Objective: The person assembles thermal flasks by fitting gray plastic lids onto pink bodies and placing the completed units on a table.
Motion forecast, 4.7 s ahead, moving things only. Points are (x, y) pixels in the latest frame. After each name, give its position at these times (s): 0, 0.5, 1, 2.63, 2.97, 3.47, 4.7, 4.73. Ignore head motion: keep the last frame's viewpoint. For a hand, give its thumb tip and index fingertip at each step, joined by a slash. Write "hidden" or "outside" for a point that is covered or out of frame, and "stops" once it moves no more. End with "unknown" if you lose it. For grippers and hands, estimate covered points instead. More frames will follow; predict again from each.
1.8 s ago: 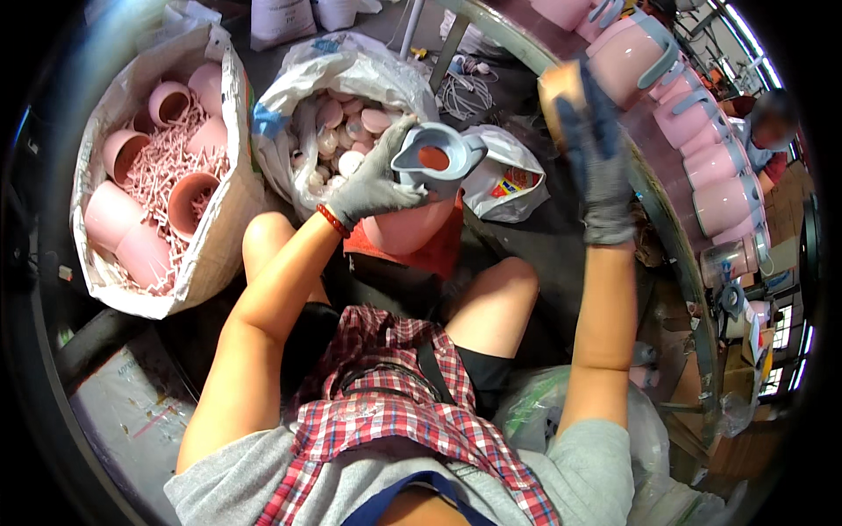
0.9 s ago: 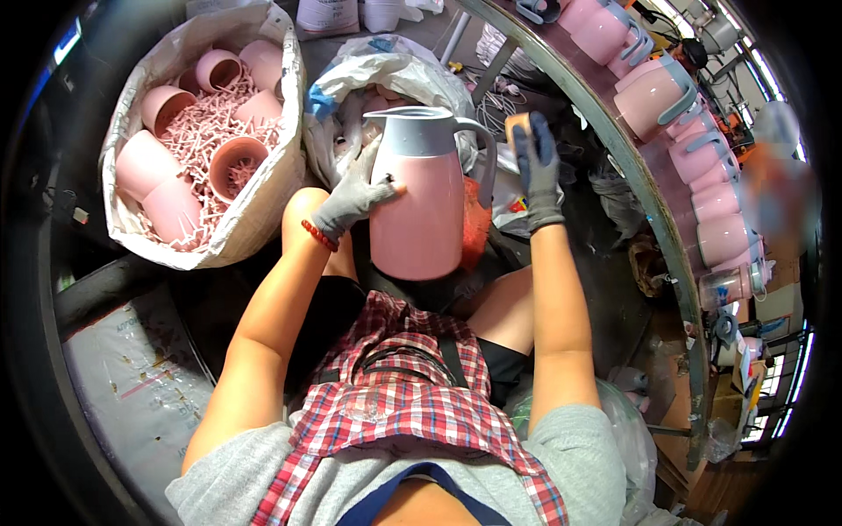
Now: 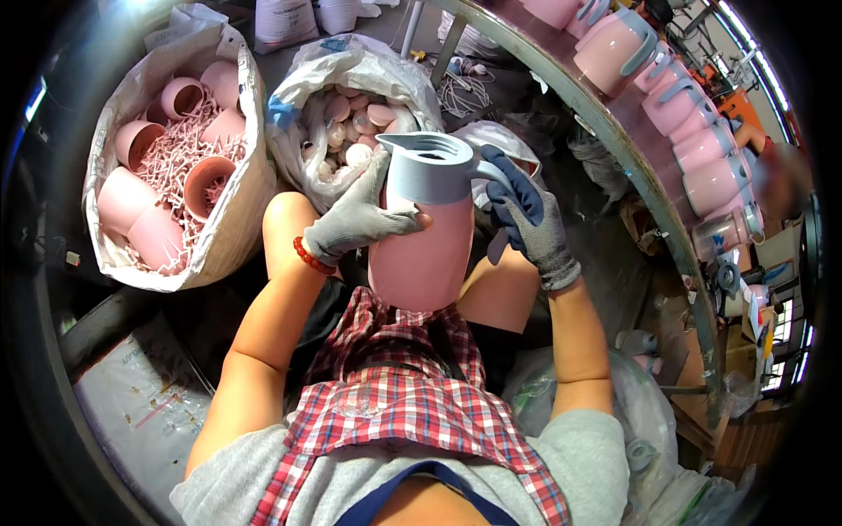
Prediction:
pink flask with gray lid: (424, 226) (494, 135) (624, 67) (612, 55) stops
left hand: (422, 220)/(417, 153) (372, 181)/(370, 134) (416, 241)/(423, 233) (408, 288)/(394, 283) (406, 289)/(393, 283) (404, 288)/(394, 282) (307, 234)/(306, 217) (281, 232)/(276, 211)
right hand: (492, 198)/(491, 160) (605, 122)/(607, 92) (673, 72)/(684, 60) (665, 172)/(669, 183) (665, 173)/(670, 184) (664, 172)/(672, 182) (660, 174)/(663, 178) (664, 175)/(665, 180)

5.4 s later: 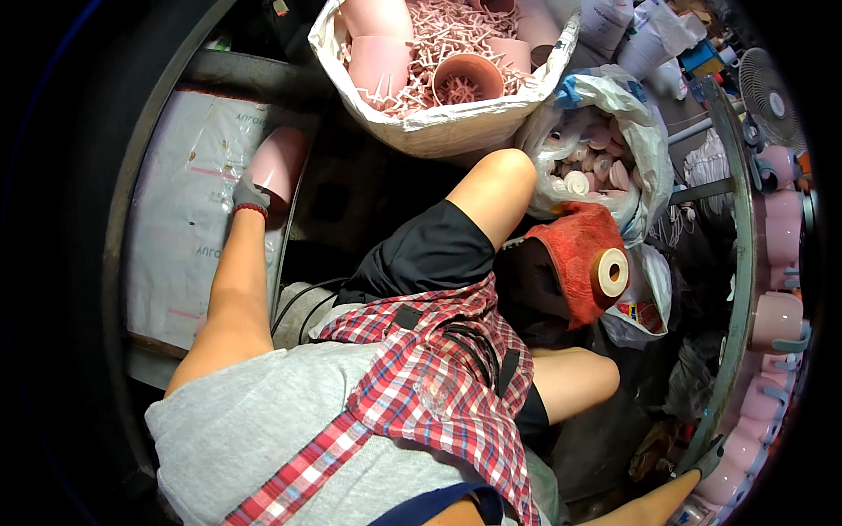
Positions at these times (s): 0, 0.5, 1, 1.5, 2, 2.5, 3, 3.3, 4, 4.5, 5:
pink flask body: (275, 167) (293, 67) (551, 214) (585, 371) (614, 395) (566, 401) (584, 376) (583, 372) (549, 359) (527, 360) (523, 357)
gray lid with spout and handle: hidden hidden hidden hidden hidden hidden hidden hidden (606, 332) (575, 325) (568, 317)
pink plastic sprue: hidden (314, 58) (539, 210) hidden hidden hidden hidden hidden hidden hidden hidden
left hand: (265, 184)/(249, 175) (218, 64)/(248, 47) (463, 80)/(486, 90) (536, 302)/(532, 277) (546, 181)/(559, 194) (566, 255)/(580, 258) (583, 271)/(579, 282) (562, 330)/(587, 297) (507, 328)/(584, 280) (499, 330)/(566, 299) (498, 322)/(564, 288)
right hand: (724, 437)/(717, 443) (675, 295)/(672, 288) (552, 276)/(581, 275) (569, 303)/(554, 299) (666, 220)/(671, 221) (544, 461)/(558, 458) outside outside (655, 403)/(664, 368) (625, 409)/(629, 369) (611, 383)/(605, 352)

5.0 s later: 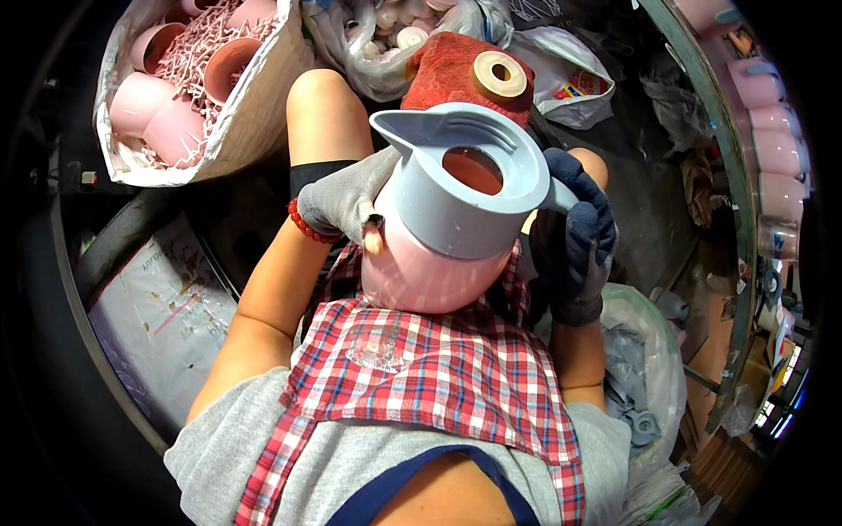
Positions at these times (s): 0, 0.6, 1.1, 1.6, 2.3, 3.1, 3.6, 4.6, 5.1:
cream ring-shaped tapping block: (500, 74) (500, 74) (564, 41) (656, 8) outside (546, 48) (535, 81) stops
pink flask body: (432, 267) (428, 245) (426, 95) (485, 75) (494, 78) (481, 102) (634, 21) hidden hidden
gray lid with spout and handle: (468, 174) (447, 144) outside (514, 14) (521, 20) outside hidden hidden hidden
left hand: (373, 258)/(449, 146) (421, 201)/(430, 93) (427, 60)/outside (509, 61)/outside (496, 89)/(475, 4) (427, 56)/(461, 41) (433, 51)/(479, 43) (490, 126)/(503, 124) (464, 183)/(454, 170)
right hand: (578, 204)/(550, 171) (582, 163)/(542, 127) (467, 87)/(495, 48) (649, 16)/outside outside (622, 44)/(589, 22) (721, 60)/(717, 38) (734, 66)/(743, 71) (763, 173)/(762, 185)

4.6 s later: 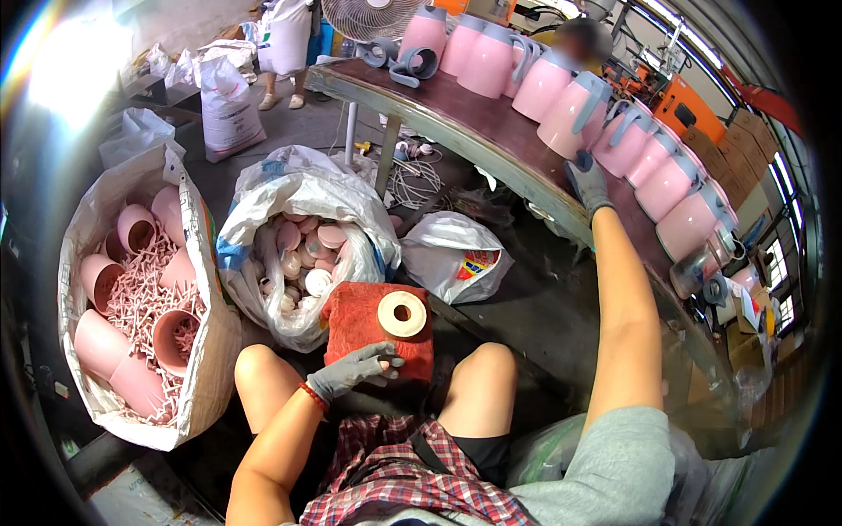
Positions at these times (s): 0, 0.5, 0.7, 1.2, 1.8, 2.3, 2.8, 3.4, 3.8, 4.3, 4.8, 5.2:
left hand: (384, 363)/(396, 351) (386, 404)/(375, 393) (381, 403)/(372, 392) (377, 405)/(365, 395) (383, 406)/(370, 395) (394, 395)/(394, 398) (381, 341)/(352, 204) (368, 283)/(385, 211) (376, 301)/(393, 243) (272, 477)/(245, 345) (119, 466)/(96, 474) (153, 494)/(153, 502)
right hand: (569, 157)/(579, 151) (633, 219)/(639, 227) (628, 217)/(636, 223) (624, 215)/(633, 220) (628, 216)/(641, 223) (627, 216)/(639, 223) (627, 216)/(639, 225) (627, 214)/(639, 221) (627, 215)/(639, 222) (632, 210)/(639, 215) (621, 204)/(625, 207) (613, 192)/(612, 193)

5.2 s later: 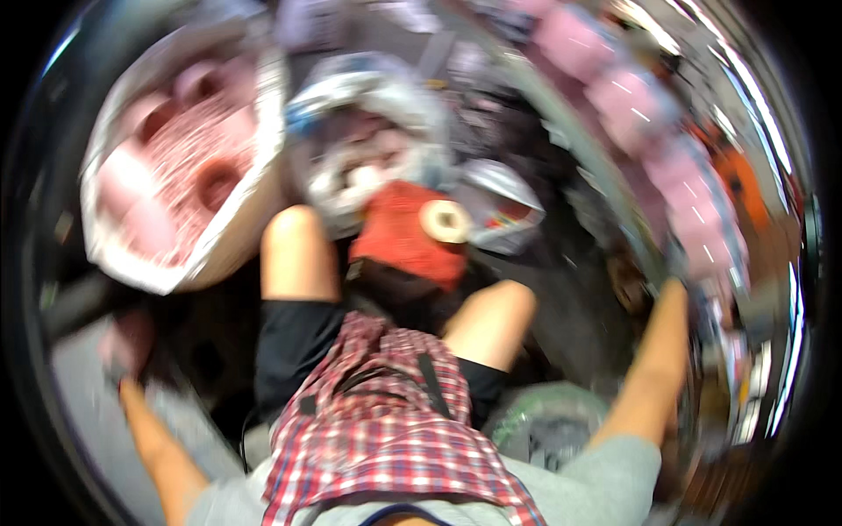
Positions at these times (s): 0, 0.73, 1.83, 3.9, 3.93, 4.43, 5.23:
pink flask body: (128, 342) (98, 240) (349, 363) (422, 349) (426, 351) (431, 362) (401, 390)
gray lid with spout and handle: hidden hidden hidden hidden hidden (659, 377) (444, 322)
pink plastic sprue: hidden (109, 227) (431, 314) hidden hidden hidden hidden
left hand: (116, 348)/(112, 358) (71, 286)/(62, 270) (301, 324)/(276, 309) (398, 355)/(413, 269) (403, 358)/(419, 269) (394, 365)/(436, 286) (373, 373)/(419, 308)
right hand: (659, 224)/(657, 226) (433, 251)/(439, 245) (463, 335)/(469, 323) (589, 490)/(595, 497) (589, 491)/(599, 499) (649, 402)/(665, 388) (459, 377)/(469, 336)

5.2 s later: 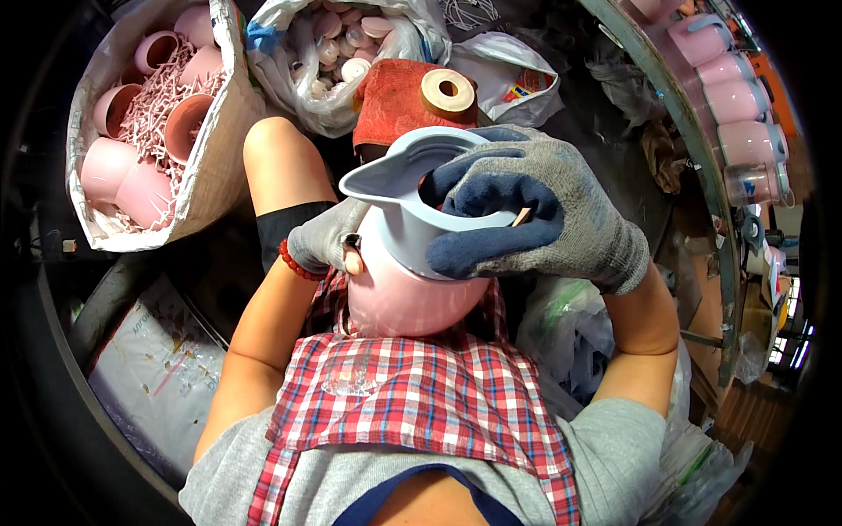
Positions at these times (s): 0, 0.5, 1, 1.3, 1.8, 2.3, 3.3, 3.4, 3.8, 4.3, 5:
cream ring-shaped tapping block: (447, 91) (447, 91) (447, 91) (447, 91) (445, 85) (524, 80) (504, 28) (471, 60) (451, 91) stops
pink flask body: (412, 287) (417, 291) (412, 287) (407, 273) (369, 185) (432, 89) (379, 99) (379, 102) (385, 125) outside outside
gray lid with spout and handle: (428, 191) (423, 195) (419, 186) (408, 168) (335, 92) (446, 33) (353, 22) (339, 22) (353, 42) hidden hidden
left hand: (356, 276)/(416, 182) (385, 306)/(408, 154) (391, 287)/(400, 147) (408, 222)/(395, 119) (342, 136)/(306, 54) (440, 71)/outside (376, 82)/(336, 37) (353, 82)/(335, 38) (347, 102)/(341, 63) (380, 98)/(393, 93) (419, 150)/(422, 141)
right hand: (462, 266)/(469, 205) (442, 264)/(458, 208) (430, 243)/(433, 191) (430, 201)/(397, 175) (428, 96)/(454, 52) (503, 62)/(513, 52) (500, 14)/(509, 7) (474, 51)/(490, 39) (474, 39)/(469, 24) (698, 23)/(695, 19) (671, 7)/(676, 9)

